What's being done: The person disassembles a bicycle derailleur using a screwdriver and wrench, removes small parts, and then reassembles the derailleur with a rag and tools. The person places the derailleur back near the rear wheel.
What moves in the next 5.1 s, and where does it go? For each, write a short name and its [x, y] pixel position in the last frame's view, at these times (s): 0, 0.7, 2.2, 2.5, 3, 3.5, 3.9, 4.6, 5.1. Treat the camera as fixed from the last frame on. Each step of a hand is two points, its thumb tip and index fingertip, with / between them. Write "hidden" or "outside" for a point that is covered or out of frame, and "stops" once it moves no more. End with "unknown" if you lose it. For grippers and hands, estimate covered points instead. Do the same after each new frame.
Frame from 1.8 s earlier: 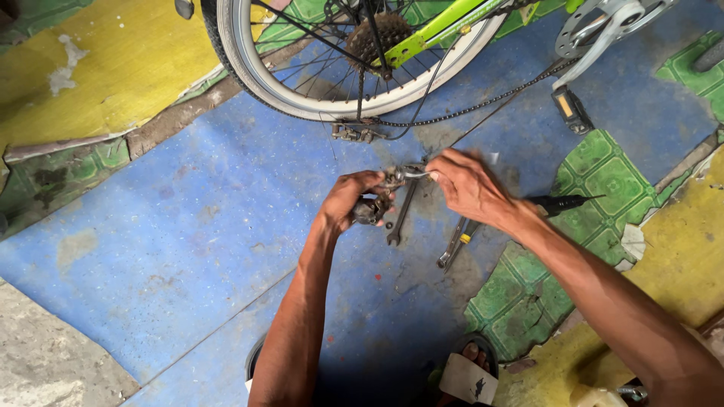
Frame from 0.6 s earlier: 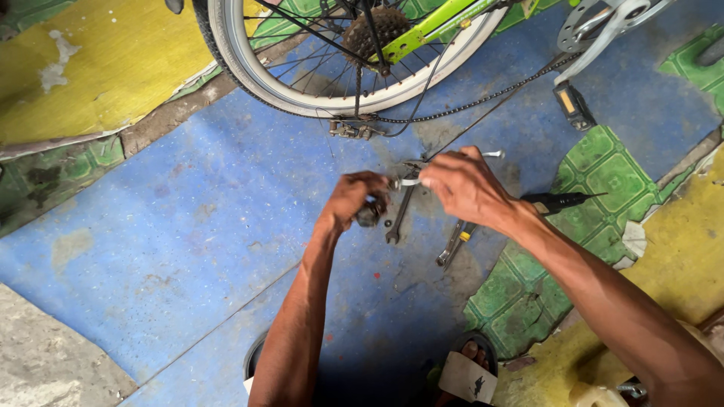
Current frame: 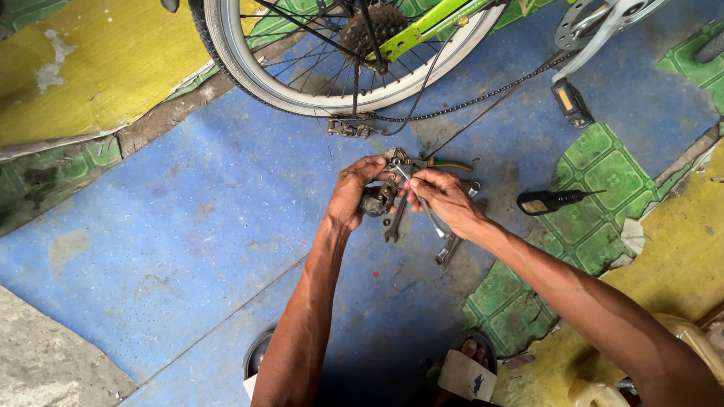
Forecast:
grimy derailleur without cable: [384, 190] [375, 192] [386, 193] [376, 166] [375, 157] [377, 162] [372, 165] [372, 170] [372, 175]
shiny silver ring wrench: [421, 201] [447, 175] [459, 158] [429, 148] [406, 147] [411, 168] stops
left hand: [380, 160]/[389, 160] [373, 166]/[384, 167] [385, 168]/[393, 166] [368, 140]/[374, 137] [381, 157]/[376, 141] [385, 164]/[379, 145] [382, 164]/[376, 145] [382, 168]/[375, 152] [371, 160]/[369, 150]
right hand: [412, 183]/[405, 190] [438, 170]/[430, 166] [437, 163]/[434, 157] [411, 140]/[408, 144] [392, 144]/[389, 151] [395, 152]/[394, 156] [391, 155]/[390, 156] [387, 156]/[386, 162] [399, 150]/[394, 155]

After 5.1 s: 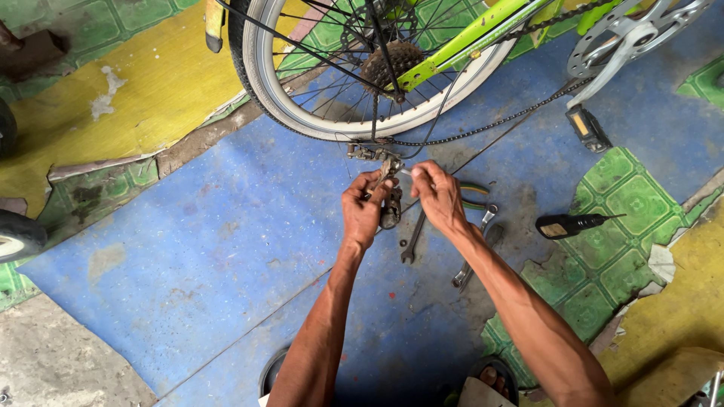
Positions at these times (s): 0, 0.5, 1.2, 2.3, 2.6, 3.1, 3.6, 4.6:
grimy derailleur without cable: [389, 197] [388, 197] [381, 220] [391, 195] [389, 196] [384, 196] [371, 201] [365, 205]
shiny silver ring wrench: [427, 188] [423, 194] [445, 180] [426, 199] [427, 197] [420, 201] [405, 204] [408, 206]
left hand: [388, 182]/[387, 173] [385, 181]/[384, 170] [389, 209]/[394, 201] [395, 202]/[394, 182] [394, 204]/[395, 184] [387, 203]/[388, 185] [376, 205]/[372, 192] [369, 212]/[365, 197]
right hand: [415, 172]/[411, 177] [405, 179]/[407, 185] [415, 197]/[416, 196] [410, 188]/[411, 192] [406, 192]/[410, 188] [399, 191]/[397, 194] [384, 201]/[386, 197] [389, 200]/[391, 191]

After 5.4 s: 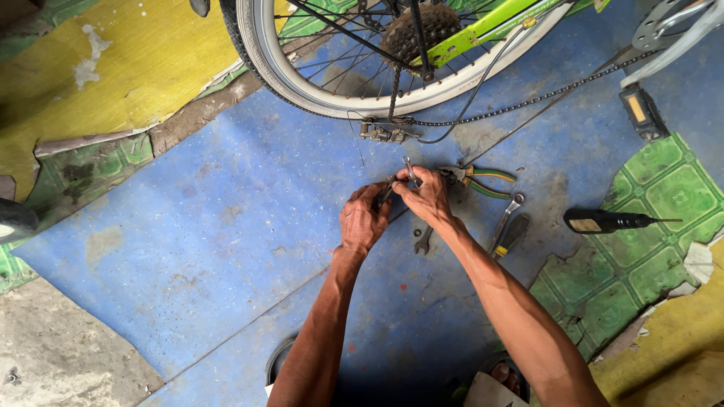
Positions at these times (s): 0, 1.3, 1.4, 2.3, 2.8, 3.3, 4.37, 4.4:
grimy derailleur without cable: [384, 194] [371, 199] [373, 199] [340, 197] [342, 200] [341, 205] [347, 206] [347, 206]
shiny silver ring wrench: [416, 188] [418, 190] [418, 190] [449, 202] hidden hidden [452, 221] [452, 221]
small brown toothed pulley wheel: hidden hidden hidden [381, 190] [381, 190] [387, 194] [383, 205] [383, 205]
left hand: [386, 203]/[385, 184] [373, 190]/[370, 175] [373, 191]/[368, 174] [322, 178]/[333, 173] [322, 181]/[333, 177] [322, 187]/[334, 183] [333, 186]/[340, 189] [334, 185]/[341, 188]
right hand: [394, 185]/[398, 177] [399, 182]/[396, 173] [399, 183]/[397, 174] [432, 191]/[435, 193] [415, 197]/[415, 176] [391, 196]/[389, 191] [384, 186]/[382, 181] [383, 185]/[381, 181]

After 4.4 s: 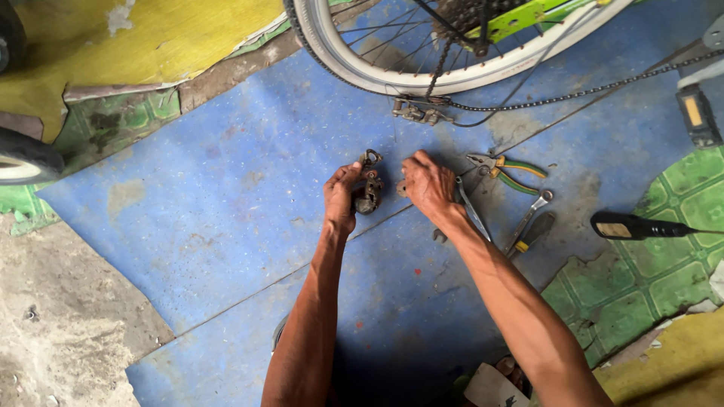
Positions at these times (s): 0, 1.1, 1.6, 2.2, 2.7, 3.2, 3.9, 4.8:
grimy derailleur without cable: [368, 185] [372, 179] [369, 174] [366, 186] [368, 183] [365, 178] [364, 161] [344, 171]
metal derailleur with shift cable: [420, 111] [420, 111] [420, 111] [420, 111] [420, 111] [420, 111] [418, 114] [423, 139]
dark bicycle chain: [565, 97] [565, 97] [565, 97] [565, 97] [565, 97] [565, 97] [571, 115] [579, 121]
left hand: [357, 163]/[363, 166] [371, 159]/[370, 162] [369, 157]/[365, 155] [357, 161]/[366, 158] [358, 159]/[367, 158] [362, 165]/[360, 158] [361, 164]/[355, 154] [417, 138]/[414, 112]
right hand: [405, 168]/[403, 163] [423, 163]/[422, 156] [426, 166]/[425, 164] [413, 174]/[411, 165] [411, 174]/[409, 165] [461, 137]/[463, 131] [436, 124]/[440, 101] [435, 127]/[427, 125]

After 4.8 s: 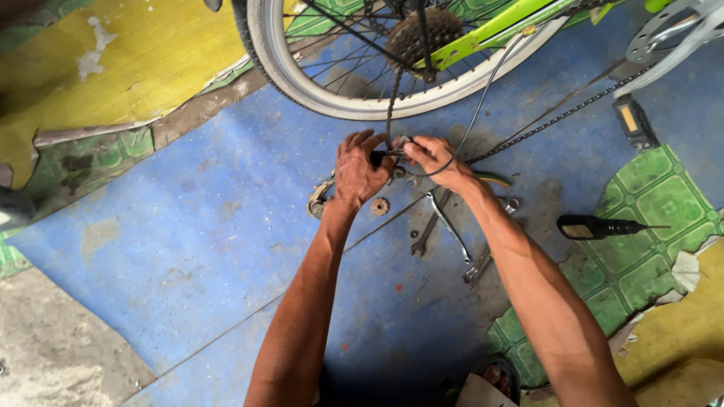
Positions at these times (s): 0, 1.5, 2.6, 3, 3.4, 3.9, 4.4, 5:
shiny silver ring wrench: [450, 227] [451, 176] [449, 172] [450, 176] [458, 146] [454, 154] [460, 145] [453, 250]
metal derailleur with shift cable: [394, 158] [395, 171] [396, 173] [396, 173] [395, 175] [395, 175] [394, 173] [398, 164]
dark bicycle chain: [532, 132] [527, 126] [526, 126] [525, 126] [527, 125] [526, 125] [525, 124] [523, 115]
left hand: [388, 158]/[382, 133] [398, 162]/[403, 157] [403, 164]/[404, 153] [407, 161]/[400, 163] [404, 166]/[404, 159] [399, 166]/[400, 160] [399, 166]/[401, 158] [399, 157]/[401, 145]
right hand: [404, 146]/[398, 145] [439, 170]/[438, 165] [438, 171]/[435, 170] [435, 170]/[435, 168] [443, 154]/[442, 151] [436, 156]/[436, 156] [454, 145]/[452, 144] [427, 187]/[420, 185]

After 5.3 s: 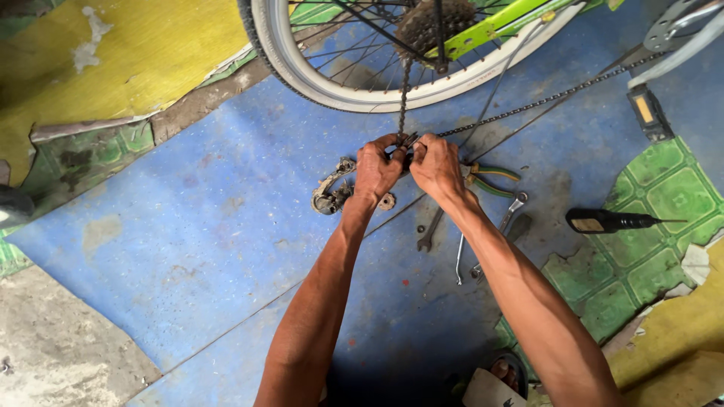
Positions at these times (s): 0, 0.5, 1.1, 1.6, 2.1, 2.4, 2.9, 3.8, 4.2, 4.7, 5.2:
shiny silver ring wrench: [462, 246] [462, 246] [462, 246] [490, 174] [461, 173] [461, 168] [471, 118] [465, 158] [457, 163] [472, 116] [463, 160]
metal derailleur with shift cable: [403, 154] [408, 156] [412, 166] [406, 166] [405, 168] [403, 166] [402, 147] [400, 152] [399, 150] [399, 155] [397, 158]
dark bicycle chain: [532, 105] [535, 107] [535, 114] [537, 113] [539, 116] [537, 115] [546, 97] [542, 113] [542, 109] [544, 114] [543, 116]
left hand: [401, 148]/[403, 136] [404, 152]/[410, 140] [414, 150]/[416, 142] [408, 152]/[409, 144] [408, 152]/[411, 143] [408, 151]/[411, 142] [408, 130]/[412, 123] [405, 135]/[410, 127] [403, 131]/[405, 124] [408, 138]/[412, 130] [406, 141]/[410, 133]
right hand: [418, 143]/[419, 147] [420, 148]/[422, 150] [452, 228]/[474, 234] [478, 160]/[469, 155] [441, 167]/[436, 157] [443, 162]/[439, 154] [443, 127]/[444, 123] [440, 147]/[440, 145] [435, 145]/[433, 143] [452, 132]/[445, 130] [442, 152]/[439, 148]

